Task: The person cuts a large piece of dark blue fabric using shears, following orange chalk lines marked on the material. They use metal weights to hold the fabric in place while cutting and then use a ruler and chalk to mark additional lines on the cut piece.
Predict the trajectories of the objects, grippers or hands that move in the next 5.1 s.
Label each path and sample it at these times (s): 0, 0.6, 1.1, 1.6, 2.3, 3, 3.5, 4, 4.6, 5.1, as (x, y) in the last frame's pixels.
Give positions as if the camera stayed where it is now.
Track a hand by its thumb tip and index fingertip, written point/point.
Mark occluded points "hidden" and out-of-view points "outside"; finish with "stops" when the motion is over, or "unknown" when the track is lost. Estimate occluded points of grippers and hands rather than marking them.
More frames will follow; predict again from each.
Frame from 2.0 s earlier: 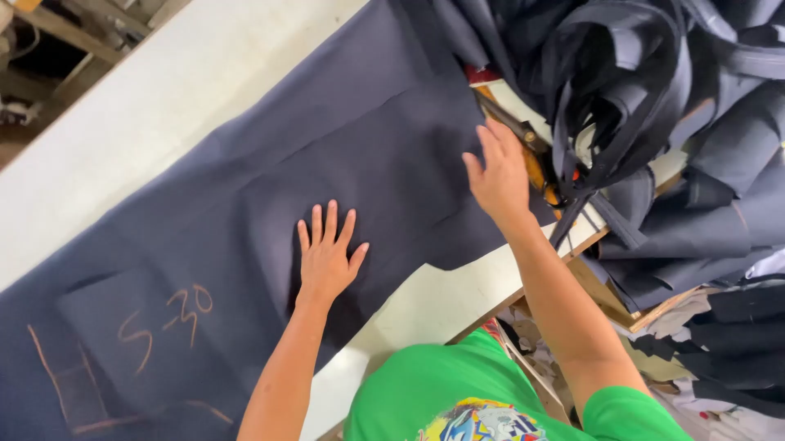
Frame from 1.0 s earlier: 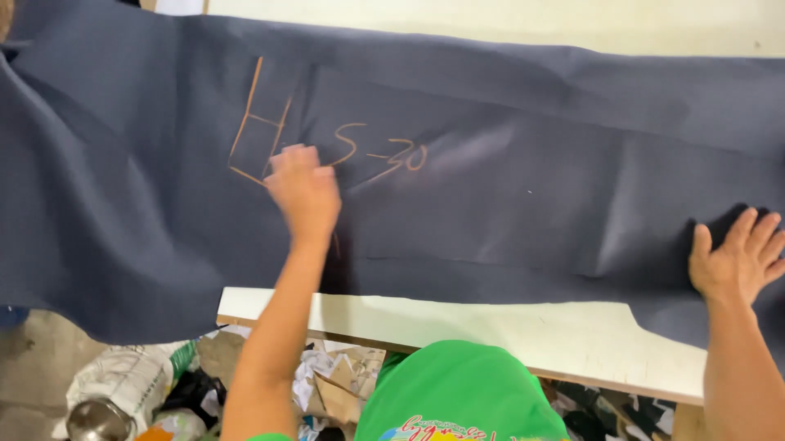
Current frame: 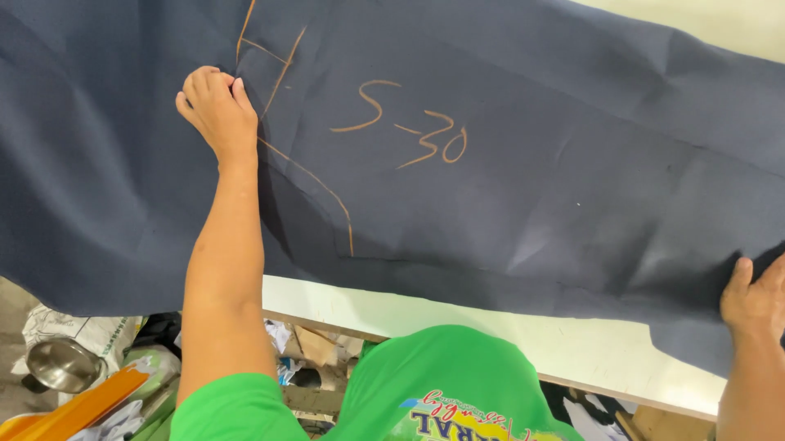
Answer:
large dark blue fabric sheet: (294, 153) (294, 153) (287, 229) (279, 223) (292, 188) (292, 188) (292, 188) (292, 188) (284, 209) (349, 4)
chalk-marked blue fabric pattern piece: (534, 178) (538, 186) (539, 193) (540, 195) (553, 187) (549, 176) (549, 174) (540, 179) (541, 183) (551, 183)
left hand: (236, 83)/(231, 89) (353, 270)/(354, 262) (364, 287)/(361, 260) (353, 268)/(351, 264) (510, 199)/(517, 165) (240, 96)/(224, 98) (230, 100)/(223, 106) (343, 245)/(346, 237) (343, 276)/(342, 262) (361, 267)/(358, 237)
right hand: (745, 259)/outside (527, 300)/(525, 287) (470, 287)/(472, 287) (477, 286)/(475, 286) (551, 233)/(588, 202) (551, 234)/(585, 200) (549, 236)/(585, 200) (411, 299)/(414, 281) (410, 276)/(410, 276) (451, 266)/(453, 263)

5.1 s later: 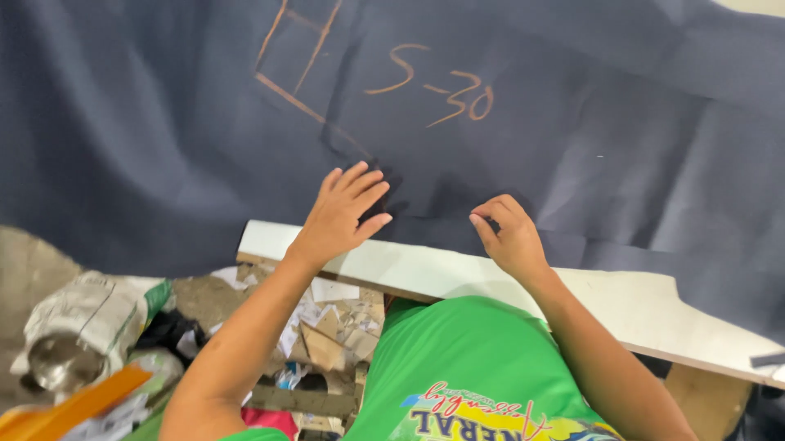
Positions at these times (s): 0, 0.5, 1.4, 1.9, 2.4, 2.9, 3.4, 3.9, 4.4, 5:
large dark blue fabric sheet: (319, 141) (319, 141) (319, 141) (557, 20) (568, 22) (575, 22) (574, 22) (576, 19) (535, 16) (597, 8)
chalk-marked blue fabric pattern piece: (564, 141) (581, 140) stops
left hand: (389, 216)/(385, 188) (521, 167)/(534, 136) (512, 170)/(522, 138) (504, 169)/(510, 137) (507, 169)/(512, 137) (500, 169)/(506, 138) stops
right hand: (474, 215)/(476, 213) (544, 184)/(572, 155) outside outside outside outside outside outside outside outside

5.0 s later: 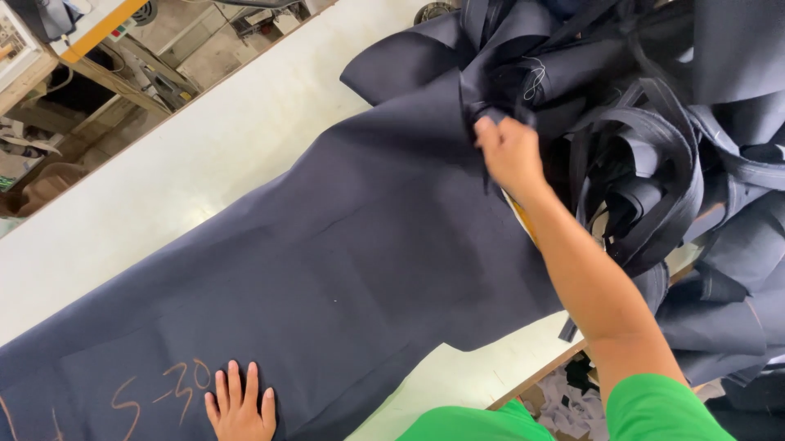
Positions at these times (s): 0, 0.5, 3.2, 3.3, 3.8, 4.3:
large dark blue fabric sheet: (184, 276) outside stops
crumpled dark fabric scrap: (448, 76) (439, 54) (423, 49) stops
metal ring weight: hidden hidden hidden (291, 249) (281, 376) (249, 392)
left hand: (268, 389)/(251, 364) (274, 394)/(258, 369) (276, 379)/(256, 355) (269, 381)/(249, 358) (245, 390)/(227, 368) (92, 433)/(64, 420)
right hand: (479, 127)/(487, 149) (456, 16)/(450, 19) unknown

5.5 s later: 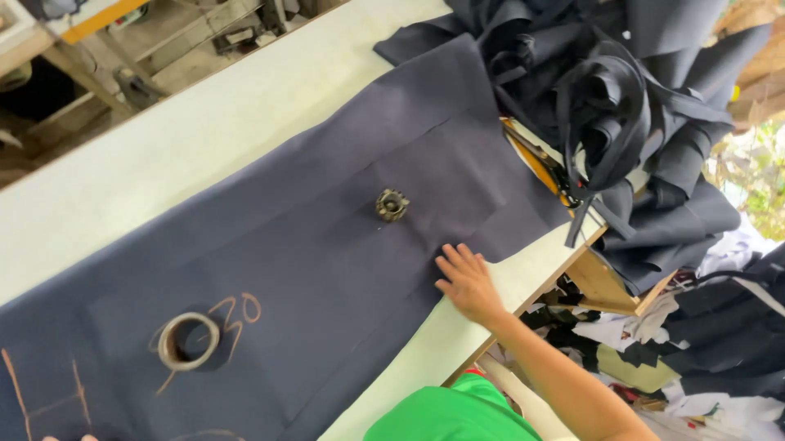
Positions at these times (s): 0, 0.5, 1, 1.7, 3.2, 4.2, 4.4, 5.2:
black-handled shears: (552, 165) (551, 152) (560, 165) (555, 184) outside outside outside outside
right hand: (437, 280)/(438, 257) (558, 190)/(564, 172) (578, 186)/(571, 170) (554, 202)/(551, 198) outside/(347, 420) outside outside outside

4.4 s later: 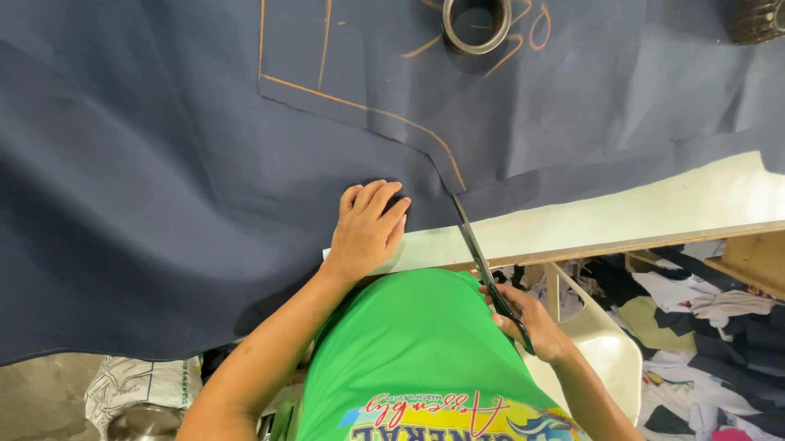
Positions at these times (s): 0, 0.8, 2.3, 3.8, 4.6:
large dark blue fabric sheet: (270, 153) (270, 153) (270, 153) (270, 153) (186, 122)
black-handled shears: (481, 263) (476, 240) (469, 161) (360, 130) (356, 141)
left hand: (399, 212)/(405, 203) (399, 214)/(405, 203) (396, 213)/(399, 203) (397, 214)/(396, 208) (254, 135)/(243, 102)
right hand: (497, 317)/(480, 294) (486, 284)/(482, 280) (499, 199)/(496, 186) (386, 167)/(389, 163) (382, 181)/(392, 177)

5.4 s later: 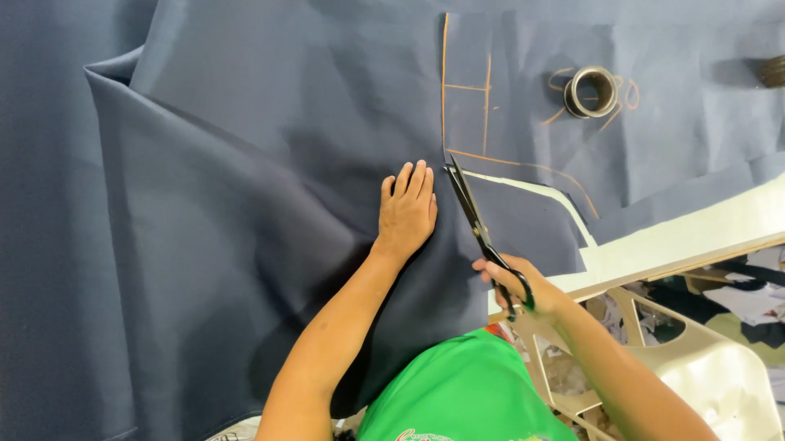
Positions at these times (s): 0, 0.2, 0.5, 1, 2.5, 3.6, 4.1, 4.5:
black-handled shears: (480, 233) (461, 226) (458, 230) (457, 229) (447, 226) (447, 140) (447, 115) (447, 86)
right hand: (488, 264)/(481, 271) (457, 250)/(449, 262) (442, 260)/(446, 268) (440, 262)/(446, 267) (436, 251)/(436, 270) (441, 156)/(431, 179) (440, 129)/(432, 152) (440, 95)/(431, 125)

